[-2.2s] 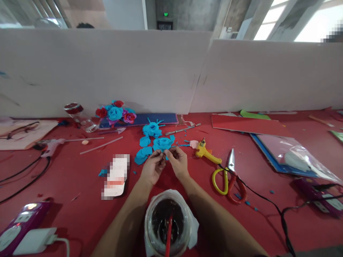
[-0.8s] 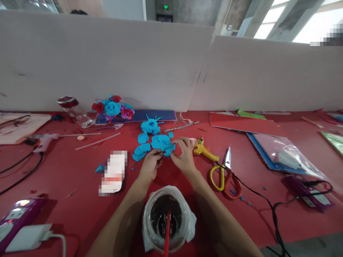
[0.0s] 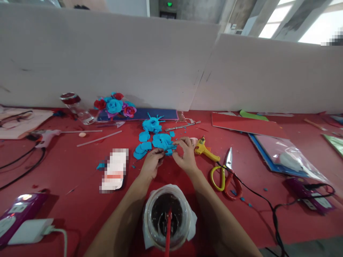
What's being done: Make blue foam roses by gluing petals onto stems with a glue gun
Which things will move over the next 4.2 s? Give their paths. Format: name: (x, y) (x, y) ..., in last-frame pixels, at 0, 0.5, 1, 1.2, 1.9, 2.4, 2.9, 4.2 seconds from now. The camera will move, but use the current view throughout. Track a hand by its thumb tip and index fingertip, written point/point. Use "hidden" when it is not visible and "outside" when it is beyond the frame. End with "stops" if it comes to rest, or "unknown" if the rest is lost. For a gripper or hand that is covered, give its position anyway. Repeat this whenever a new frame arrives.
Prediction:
left hand: (167, 154)/(164, 153) (166, 155)/(164, 153) (164, 150)/(165, 149) (163, 150)/(166, 149) (164, 150)/(166, 148) (162, 148)/(160, 148) (164, 151)/(163, 154) (161, 151)/(160, 155)
right hand: (175, 150)/(172, 146) (176, 149)/(174, 145) (182, 144)/(178, 147) (170, 148)/(169, 149) (184, 144)/(180, 146) (169, 150)/(167, 153) (169, 152)/(169, 159) (168, 154)/(166, 157)

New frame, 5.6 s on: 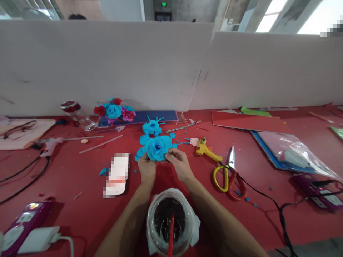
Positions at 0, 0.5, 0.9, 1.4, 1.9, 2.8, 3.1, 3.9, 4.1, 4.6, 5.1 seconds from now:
blue foam rose on a stem: (158, 148) (157, 148) (157, 149) (158, 147) (158, 145) (160, 151) (161, 152) (160, 155) (160, 155) (158, 150) (148, 146)
left hand: (158, 154)/(157, 154) (156, 153)/(156, 157) (158, 153)/(156, 156) (160, 152)/(158, 155) (165, 152)/(161, 153) (161, 153)/(159, 157) (162, 152)/(159, 157) (163, 157)/(159, 161) (161, 155)/(154, 160) (158, 153)/(154, 160) (155, 149)/(153, 148)
right hand: (164, 154)/(165, 157) (168, 150)/(165, 156) (165, 154)/(165, 159) (173, 151)/(170, 155) (162, 155)/(161, 156) (164, 158)/(163, 155) (165, 157)/(162, 157) (166, 159)/(164, 160) (166, 158)/(163, 160) (202, 151)/(198, 158) (211, 154)/(212, 153)

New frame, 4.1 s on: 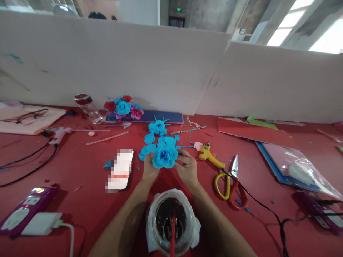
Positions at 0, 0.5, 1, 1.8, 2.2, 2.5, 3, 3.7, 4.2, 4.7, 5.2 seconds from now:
blue foam rose on a stem: (165, 155) (164, 150) (154, 145) (156, 144) (154, 142) (154, 143) (154, 143) (166, 147) (168, 149) (170, 149) (168, 154)
yellow glue gun: (210, 156) (210, 156) (210, 154) (221, 149) stops
left hand: (167, 155)/(159, 160) (163, 153)/(158, 159) (161, 149)/(158, 147) (164, 152)/(161, 153) (160, 150)/(157, 151) (161, 150)/(158, 152) (160, 149)/(159, 151) (168, 152)/(170, 152) (170, 155)/(173, 155) (171, 157)/(172, 158) (167, 155)/(164, 158)
right hand: (171, 159)/(168, 160) (207, 156)/(203, 162) (214, 160)/(215, 159) (226, 156)/(227, 155) (191, 144)/(189, 145) (181, 137)/(179, 138) (174, 136)/(171, 139) (169, 157)/(169, 154) (174, 157)/(172, 157) (176, 156)/(174, 157) (176, 159)/(172, 161)

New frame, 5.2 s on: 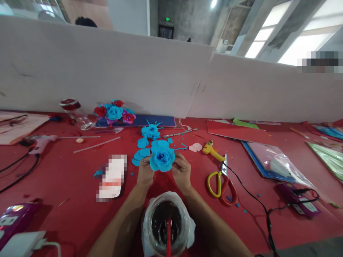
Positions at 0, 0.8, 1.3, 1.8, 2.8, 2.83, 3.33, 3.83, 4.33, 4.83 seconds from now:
blue foam rose on a stem: (162, 157) (165, 158) (165, 157) (161, 156) (162, 155) (162, 156) (163, 150) (160, 152) (158, 154) (158, 157)
red drinking straw: (169, 237) (169, 237) (169, 237) (169, 237) (169, 237) (169, 237) (169, 237) (169, 237) (168, 227) (168, 229)
left hand: (161, 159)/(158, 162) (165, 161)/(162, 161) (167, 161)/(165, 162) (163, 158)/(159, 162) (163, 158)/(160, 161) (163, 158)/(159, 161) (164, 157)/(164, 155) unknown
right hand: (170, 162)/(166, 164) (171, 162)/(168, 160) (172, 162)/(169, 161) (168, 163)/(163, 160) (167, 163)/(164, 164) (167, 163)/(164, 164) (163, 160)/(160, 162) (193, 172)/(186, 169) (167, 246)/(160, 245) (183, 209)/(174, 213)

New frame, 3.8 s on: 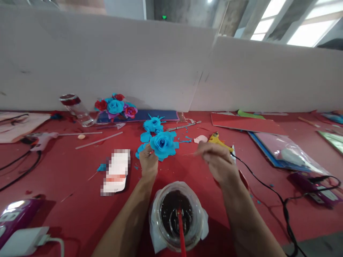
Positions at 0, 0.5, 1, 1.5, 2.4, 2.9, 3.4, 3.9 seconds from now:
blue foam rose on a stem: (165, 143) (163, 145) (162, 149) (166, 148) (167, 148) (166, 147) (171, 147) (185, 144)
red drinking straw: (182, 233) (180, 219) (180, 222) (179, 227) stops
right hand: (204, 158)/(195, 156) (182, 236)/(173, 235) (196, 196)/(186, 200) (176, 153)/(173, 152) (174, 153)/(171, 153) (180, 153)/(177, 154) (177, 155)/(173, 156) (189, 151)/(185, 151)

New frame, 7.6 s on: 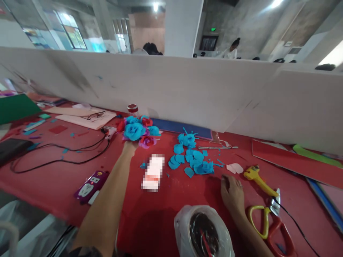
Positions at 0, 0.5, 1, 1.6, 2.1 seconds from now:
bunch of blue, red and pink foam roses: (138, 131) (137, 136) (136, 140) stops
right hand: (224, 180)/(221, 177) (225, 180)/(222, 177) (226, 180)/(223, 177) (233, 180)/(229, 176) (205, 140)/(197, 136)

